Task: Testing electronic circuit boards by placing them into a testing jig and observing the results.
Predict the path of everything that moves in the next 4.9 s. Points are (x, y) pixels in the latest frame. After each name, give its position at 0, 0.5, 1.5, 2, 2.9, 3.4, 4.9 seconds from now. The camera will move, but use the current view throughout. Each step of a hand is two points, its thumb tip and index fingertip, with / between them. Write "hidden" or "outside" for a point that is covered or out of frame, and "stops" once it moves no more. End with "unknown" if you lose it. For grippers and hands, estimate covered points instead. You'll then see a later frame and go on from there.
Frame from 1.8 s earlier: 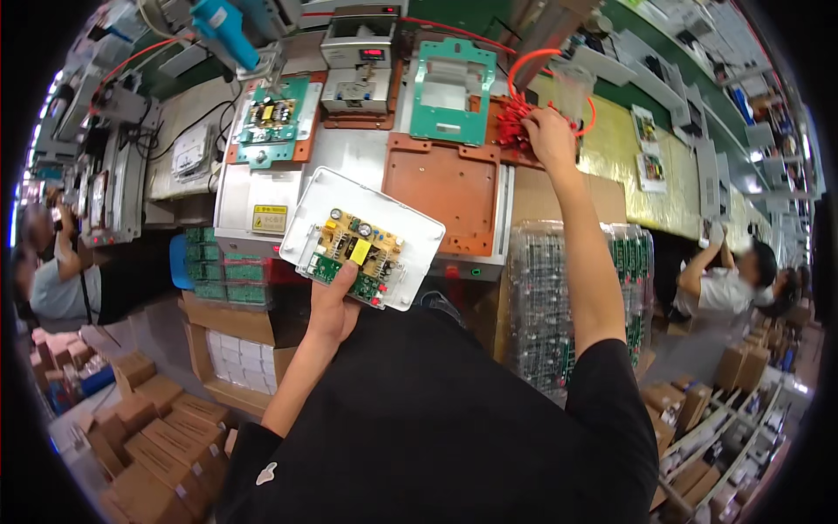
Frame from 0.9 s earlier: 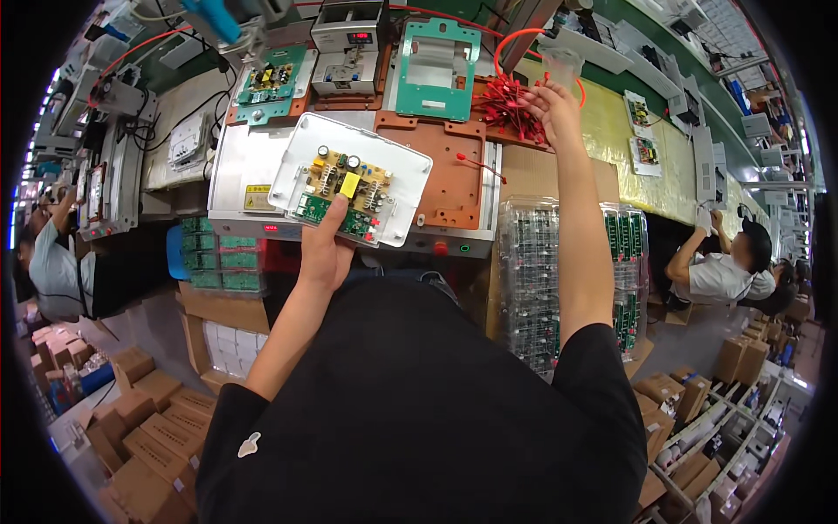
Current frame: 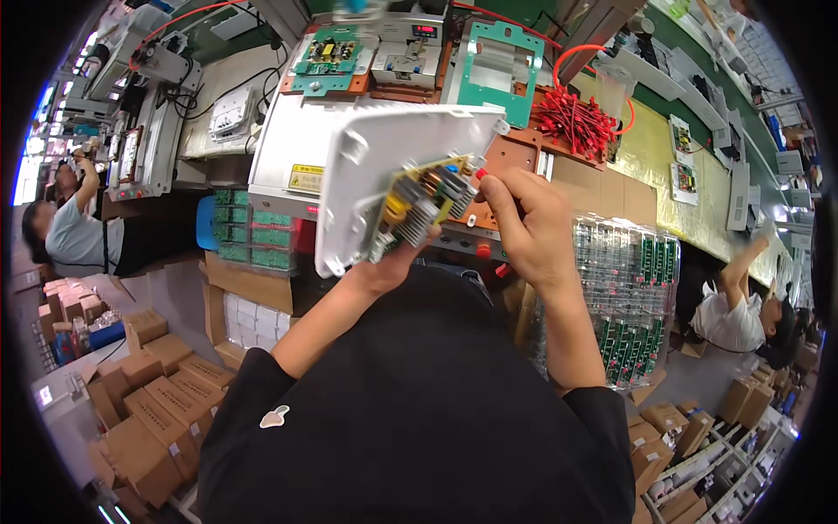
white housing with circuit boards: (399, 187) (413, 197) (457, 177) (673, 172) (677, 165) (682, 158) (682, 158)
white plastic housing: hidden hidden hidden (199, 112) (227, 128) (475, 207) (524, 196)
short red wire: (495, 220) (486, 195) (490, 239) (694, 170) hidden hidden hidden
left hand: (435, 232)/(426, 199) (425, 223)/(417, 177) (443, 198)/(443, 165) (428, 193)/(441, 182) (224, 154)/(219, 137) (484, 251)/(505, 239) (521, 223)/(540, 199)
right hand: (486, 181)/(490, 194) (483, 182)/(485, 183) (556, 196)/(551, 181) (685, 201)/(676, 195) (654, 318)/(658, 306) (652, 344)/(655, 334) (652, 253)/(643, 253)

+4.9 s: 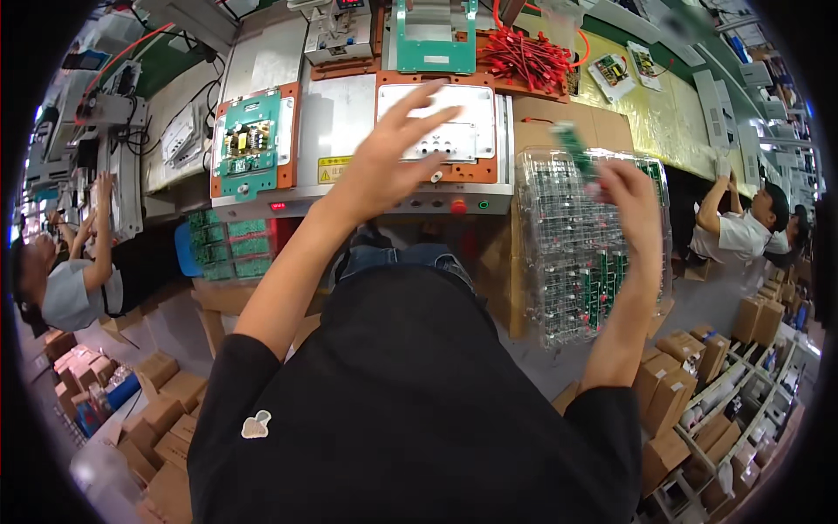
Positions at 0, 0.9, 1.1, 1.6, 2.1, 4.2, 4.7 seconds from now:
narrow green circuit board: (575, 152) (445, 142) stops
green hinged jig lid: (436, 31) (436, 31) (436, 31) (448, 57) (437, 122) hidden (637, 3)
left hand: (445, 147)/(459, 119) (423, 159)/(434, 140) (436, 184)/(431, 167) (463, 182)/(450, 178) (449, 184)/(447, 170) (260, 298)/(250, 292) (241, 214)/(255, 197)
right hand: (601, 167)/(594, 171) (476, 152)/(474, 142) (484, 92)/(483, 77) (520, 70)/(508, 52) (481, 202)/(463, 186) (801, 198)/(801, 194) (529, 215)/(485, 151)

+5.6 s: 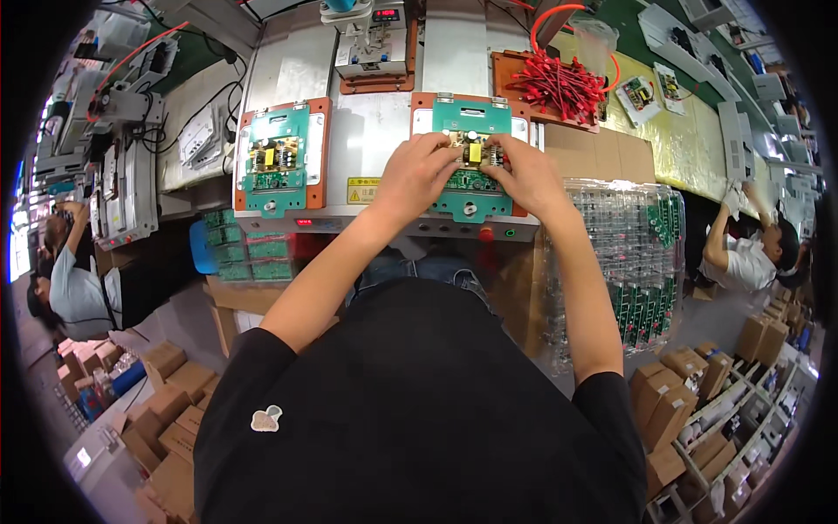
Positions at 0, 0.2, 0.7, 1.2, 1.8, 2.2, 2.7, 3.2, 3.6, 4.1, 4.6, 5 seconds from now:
white housing with circuit boards: (278, 156) (278, 156) (278, 156) (278, 156) (278, 156) (365, 136) (296, 143) (395, 150) (413, 180) (423, 186) (429, 184) (505, 182)
yellow power circuit board: (473, 151) (477, 146) (452, 65) stops
green hinged jig lid: (276, 160) (276, 160) (276, 160) (299, 143) (306, 56) (276, 66) stops
short red wire: hidden hidden hidden (506, 219) hidden hidden hidden (514, 169) (490, 168) (491, 169) (482, 160) (553, 214)
left hand: (459, 171)/(458, 153) (449, 169)/(449, 150) (457, 219)/(444, 200) (339, 178)/(330, 171) (344, 46)/(344, 34) (285, 140)/(290, 131) (370, 223)/(385, 180) (389, 190)/(377, 149) (408, 228)/(389, 188) (416, 230)/(397, 194) (417, 218)/(410, 184) (468, 197)/(464, 171)
right hand: (487, 167)/(494, 140) (506, 168)/(514, 139) (570, 197)/(561, 172) (496, 199)/(484, 185) (423, 209)/(400, 206) (392, 96)/(398, 92) (394, 113)/(396, 100) (523, 168)/(517, 146) (490, 177)/(492, 161) (491, 176)/(494, 161) (485, 164)/(486, 154) (550, 212)/(538, 188)

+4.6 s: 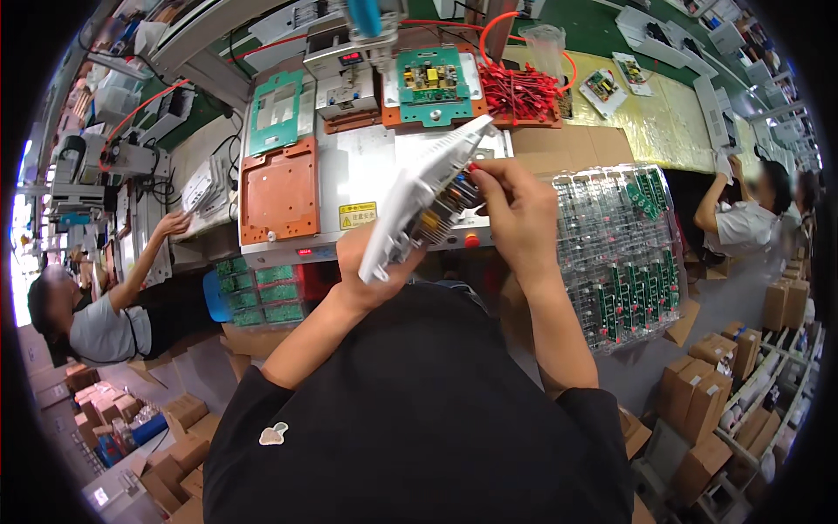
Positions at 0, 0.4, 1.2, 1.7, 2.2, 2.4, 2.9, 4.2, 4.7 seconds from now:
white housing with circuit boards: (427, 199) (502, 191) hidden hidden hidden hidden (652, 126) hidden hidden
white plastic housing: hidden hidden (206, 187) (219, 185) (250, 209) (277, 210) (249, 194) (294, 168) (294, 168)
narrow green circuit board: hidden hidden hidden hidden hidden hidden (636, 216) (278, 182) (285, 198)
short red wire: (477, 174) (556, 215) hidden hidden hidden hidden hidden hidden hidden
left hand: (423, 239)/(410, 207) (469, 213)/(462, 191) (235, 220)/(234, 215) (222, 206)/(221, 192) (267, 251)/(269, 237) (286, 253)/(289, 240) (244, 215)/(249, 200) (321, 168)/(321, 159) (324, 194)/(323, 184)
right hand: (479, 176)/(479, 167) (552, 213)/(537, 194) (611, 160)/(599, 155) (543, 209)/(538, 206) (535, 237)/(531, 227) (550, 255)/(549, 244) (637, 220)/(647, 210) (350, 163)/(349, 159) (366, 185)/(360, 176)

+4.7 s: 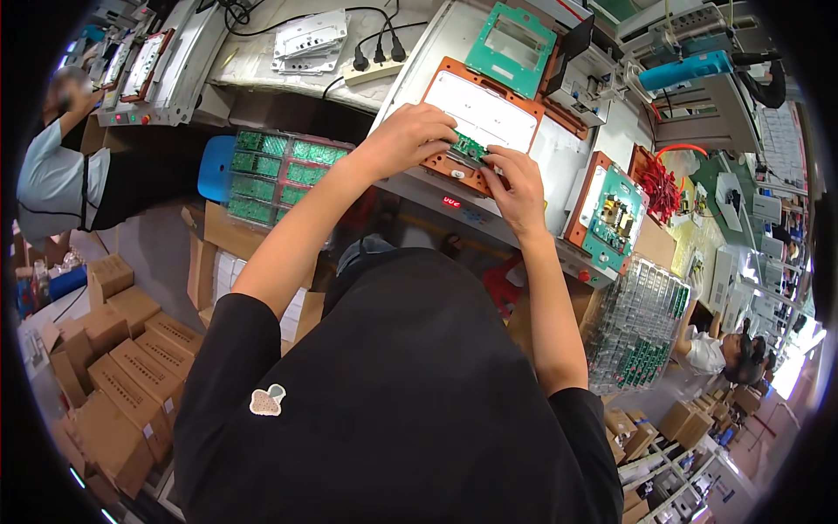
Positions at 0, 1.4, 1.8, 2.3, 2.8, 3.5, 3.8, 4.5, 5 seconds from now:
yellow power circuit board: hidden hidden hidden (270, 189) (275, 170) (509, 152) (503, 146) (493, 67) (493, 67)
green hinged jig lid: (614, 217) (614, 217) (614, 217) (614, 217) (614, 217) (614, 217) (614, 217) (614, 217) (603, 234)
green hinged jig lid: (511, 50) (477, 125) (466, 120) (519, 127) stops
left hand: (445, 149)/(451, 140) (432, 183)/(421, 168) (458, 173)/(466, 165) (294, 189)/(276, 180) (274, 187)/(269, 180) (477, 145)/(481, 135) (463, 182)/(474, 161) (374, 190)/(371, 144) (332, 198)/(323, 150)
right hand: (490, 169)/(493, 159) (483, 187)/(475, 170) (510, 196)/(493, 181) (537, 279)/(523, 286) (515, 256)/(502, 259) (502, 221)/(513, 195) (489, 185)/(501, 166) (547, 224)/(561, 207) (571, 280)/(584, 271)

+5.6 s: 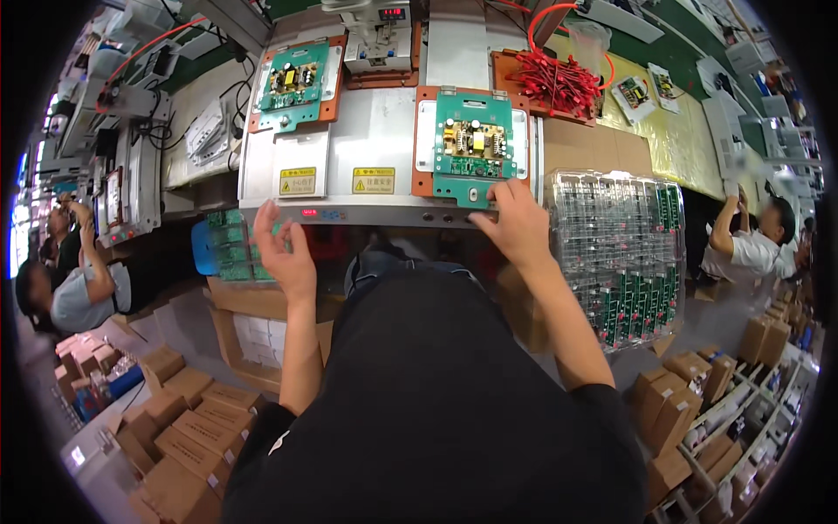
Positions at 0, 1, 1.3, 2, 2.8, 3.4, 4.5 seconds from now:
white plastic housing: (474, 138) (480, 141) (446, 146) (386, 205) (376, 152) (392, 152) hidden
narrow green circuit board: (471, 166) (471, 166) (445, 190) (382, 245) (380, 212) (394, 204) hidden
yellow power circuit board: (475, 140) (475, 140) (454, 157) (385, 213) (400, 163) (405, 163) hidden
green hinged jig lid: (473, 147) (475, 45) stops
short red wire: hidden hidden hidden (546, 70) (453, 132) (452, 156) hidden
left hand: (290, 223)/(265, 202) (393, 229)/(400, 215) (431, 228)/(430, 186) (368, 234)/(352, 201) (403, 201)/(374, 171) (396, 189)/(377, 156) (243, 176)/(244, 167)
right hand: (480, 208)/(497, 203) (486, 102)/(485, 97) (481, 103)/(477, 95) (548, 66)/(556, 70) (468, 138)/(463, 124) (478, 148)/(476, 123) (646, 168)/(641, 154)

